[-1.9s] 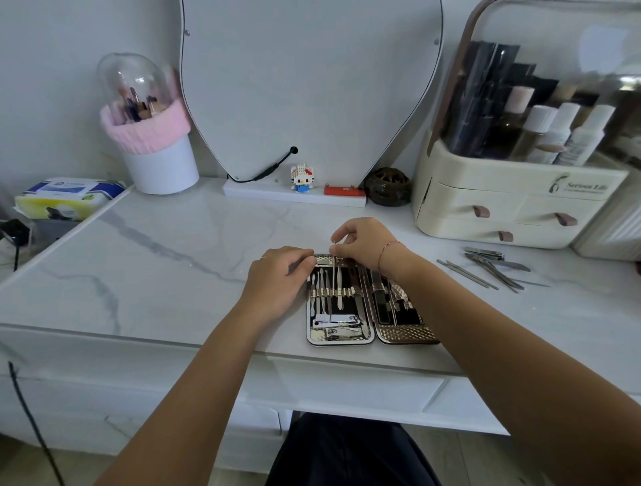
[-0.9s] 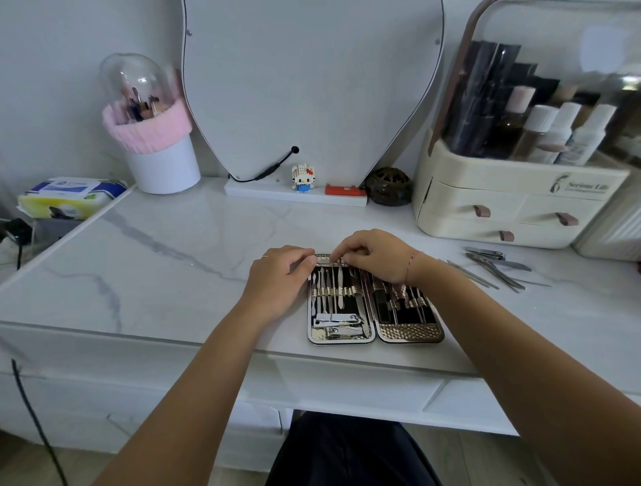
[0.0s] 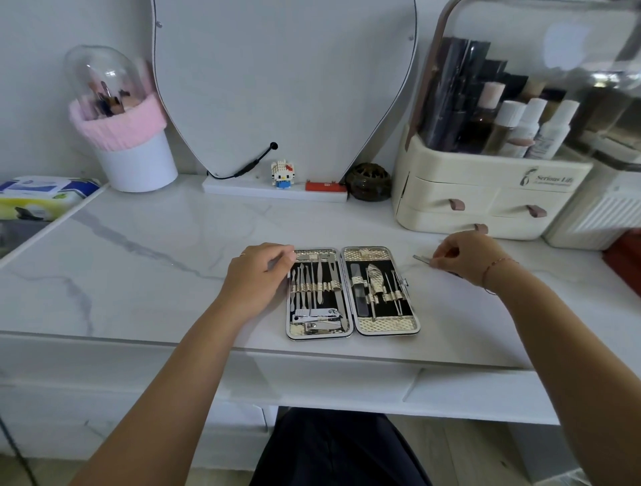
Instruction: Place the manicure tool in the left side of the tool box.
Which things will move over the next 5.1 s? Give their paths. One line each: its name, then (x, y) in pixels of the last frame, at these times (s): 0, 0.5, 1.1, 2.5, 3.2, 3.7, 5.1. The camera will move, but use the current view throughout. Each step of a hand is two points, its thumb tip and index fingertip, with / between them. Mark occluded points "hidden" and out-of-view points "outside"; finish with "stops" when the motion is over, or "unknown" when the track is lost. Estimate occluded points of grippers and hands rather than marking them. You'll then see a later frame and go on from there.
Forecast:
flat steel manicure tool: (443, 267) (438, 270) (328, 267) (326, 287) stops
flat steel manicure tool: (430, 266) (430, 266) (430, 266) (430, 266) (435, 278) (348, 256) (331, 285)
right hand: (430, 262)/(435, 262) (432, 262)/(436, 266) (329, 245)/(330, 237) (391, 247)/(387, 243) (422, 271)/(425, 276) (345, 242)/(342, 232) (333, 248)/(325, 263)

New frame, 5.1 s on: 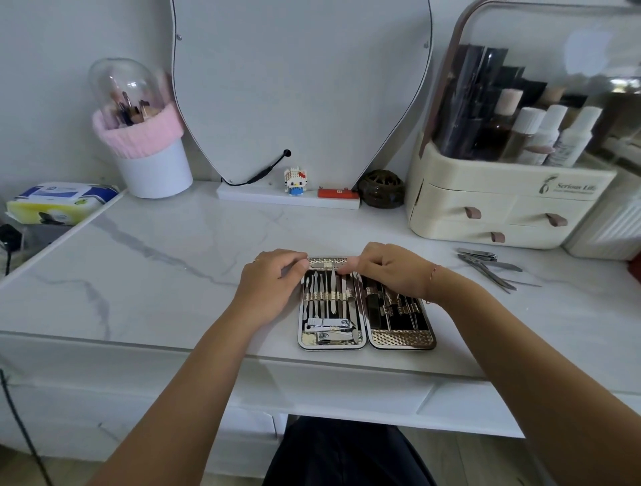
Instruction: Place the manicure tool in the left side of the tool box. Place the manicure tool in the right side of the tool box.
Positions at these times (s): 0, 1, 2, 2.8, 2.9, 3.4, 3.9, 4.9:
steel cuticle nippers: (483, 269) (480, 269) (414, 263) (426, 265) (425, 265) (399, 271) (399, 270) (395, 281)
left hand: (303, 258)/(309, 252) (304, 260)/(311, 254) (406, 246)/(412, 240) (403, 287)/(396, 270) (402, 289)/(393, 278) (400, 273)/(397, 271) stops
right hand: (347, 256)/(338, 271) (483, 269)/(485, 274) (440, 226)/(431, 238) (452, 234)/(446, 245) (452, 235)/(445, 246) (411, 242)/(406, 257) (406, 242)/(410, 252) (399, 258)/(396, 266)

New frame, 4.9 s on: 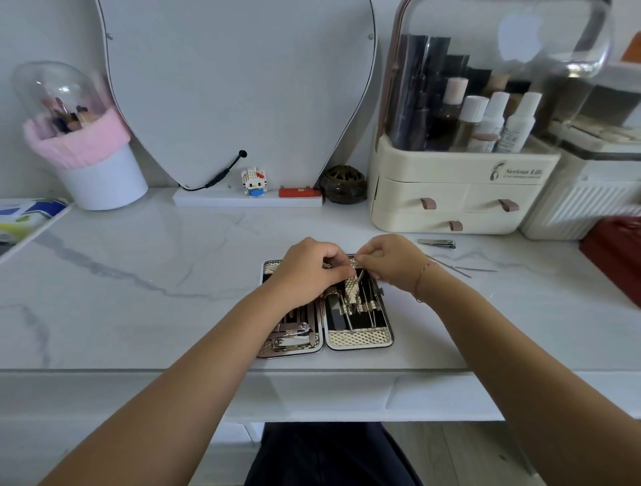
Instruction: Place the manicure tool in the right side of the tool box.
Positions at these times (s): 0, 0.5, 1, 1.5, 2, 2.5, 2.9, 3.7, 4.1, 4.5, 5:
steel cuticle nippers: (354, 279) (350, 286) (349, 293) stops
thin steel pick: (448, 267) (448, 267) (448, 267) (448, 267) (448, 267) (448, 267) (443, 265) (371, 279) (371, 282) (369, 297) (371, 304)
left hand: (355, 267)/(352, 267) (346, 255)/(340, 257) (290, 261)/(290, 251) (290, 261)/(289, 249) (289, 264)/(289, 251) (288, 263)/(290, 254) stops
right hand: (358, 255)/(356, 262) (342, 276)/(349, 275) (341, 278)/(348, 278) (343, 278)/(362, 276) (340, 278)/(369, 277) (366, 263)/(379, 269) (438, 263)/(444, 264) (368, 267)/(364, 257) (367, 263)/(369, 258) (360, 271)/(359, 273) (369, 271)/(359, 271)

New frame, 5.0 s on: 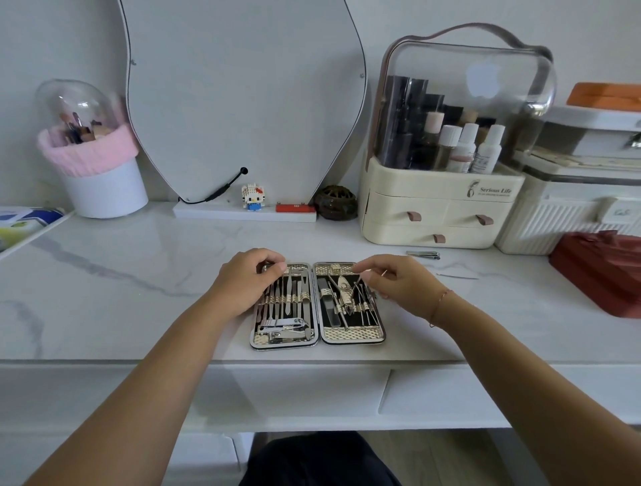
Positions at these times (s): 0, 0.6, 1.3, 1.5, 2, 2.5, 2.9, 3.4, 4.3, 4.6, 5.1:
thin steel pick: (458, 277) (458, 277) (440, 275) (401, 267) (365, 283) (365, 293) (367, 304) stops
small steel nail clipper: (423, 255) (423, 255) (423, 255) (423, 255) (423, 255) (423, 255) (423, 255) (423, 253) (341, 243) (336, 252) (351, 247)
left hand: (284, 263)/(287, 261) (283, 262)/(288, 261) (283, 263)/(289, 263) (283, 262)/(288, 262) (283, 263)/(286, 260) (285, 261)/(288, 259) (283, 263)/(286, 260) (283, 262)/(288, 262) (334, 239)/(341, 228) (334, 253)/(337, 239) (333, 248)/(339, 244)
right hand: (362, 273)/(352, 273) (389, 264)/(384, 261) (439, 272)/(443, 280) (401, 268)/(397, 258) (363, 271)/(362, 264) (357, 271)/(354, 269) (370, 252)/(355, 275) (418, 248)/(414, 247) (343, 248)/(342, 239) (339, 256)/(335, 247) (358, 234)/(364, 239)

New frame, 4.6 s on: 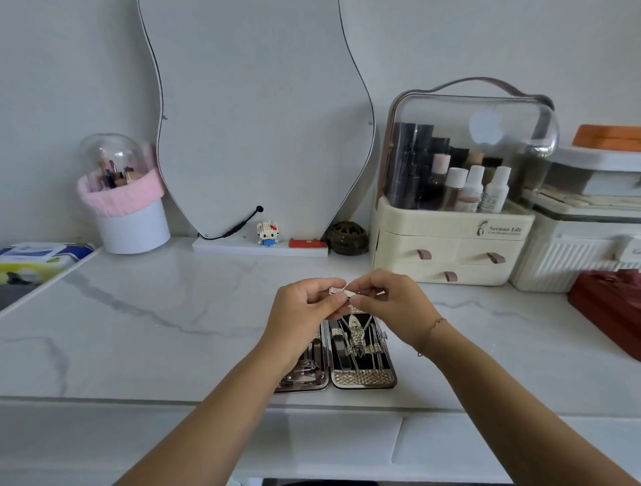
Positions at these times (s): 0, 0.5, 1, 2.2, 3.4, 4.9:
small steel nail clipper: (347, 293) (362, 289) (359, 291) (372, 300) (349, 306) (344, 308)
left hand: (344, 295)/(347, 280) (343, 289)/(349, 286) (344, 285)/(345, 291) (308, 299)/(308, 291) (307, 297)/(310, 293) (304, 289)/(307, 295)
right hand: (349, 297)/(345, 288) (367, 277)/(373, 283) (364, 280)/(364, 284) (398, 282)/(382, 290) (361, 291)/(360, 297) (345, 304)/(347, 302)

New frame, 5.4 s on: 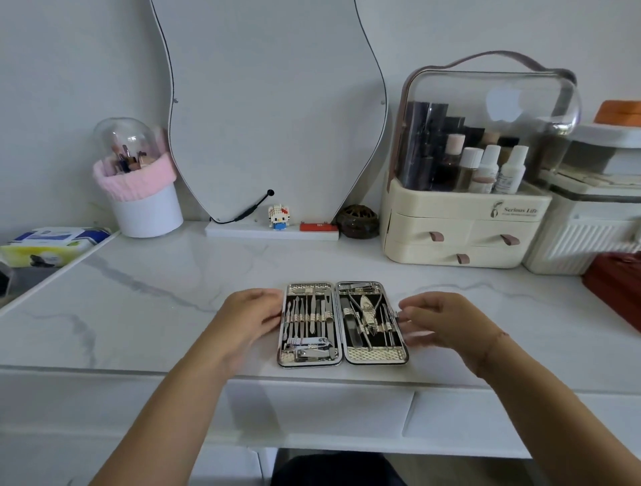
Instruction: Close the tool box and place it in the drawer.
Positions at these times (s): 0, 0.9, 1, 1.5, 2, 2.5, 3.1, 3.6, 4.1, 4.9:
gold manicure case: (340, 323) (355, 314) (356, 316) (343, 316) (345, 319) stops
white vanity drawer: (501, 424) (501, 424) (501, 424) (501, 424) (501, 424) outside outside outside outside outside
left hand: (283, 299)/(289, 300) (359, 332)/(371, 301) (357, 340)/(367, 303) (345, 340)/(349, 323) (354, 344)/(351, 321) (448, 402)/(434, 361) (465, 410)/(437, 360) (494, 458)/(447, 350) (489, 435)/(440, 356) (412, 354)/(373, 305)
right hand: (404, 313)/(397, 310) (409, 314)/(411, 309) (399, 322)/(398, 303) (382, 327)/(364, 320) (420, 350)/(408, 337) (527, 435)/(516, 435) outside outside outside (597, 415)/(598, 444)

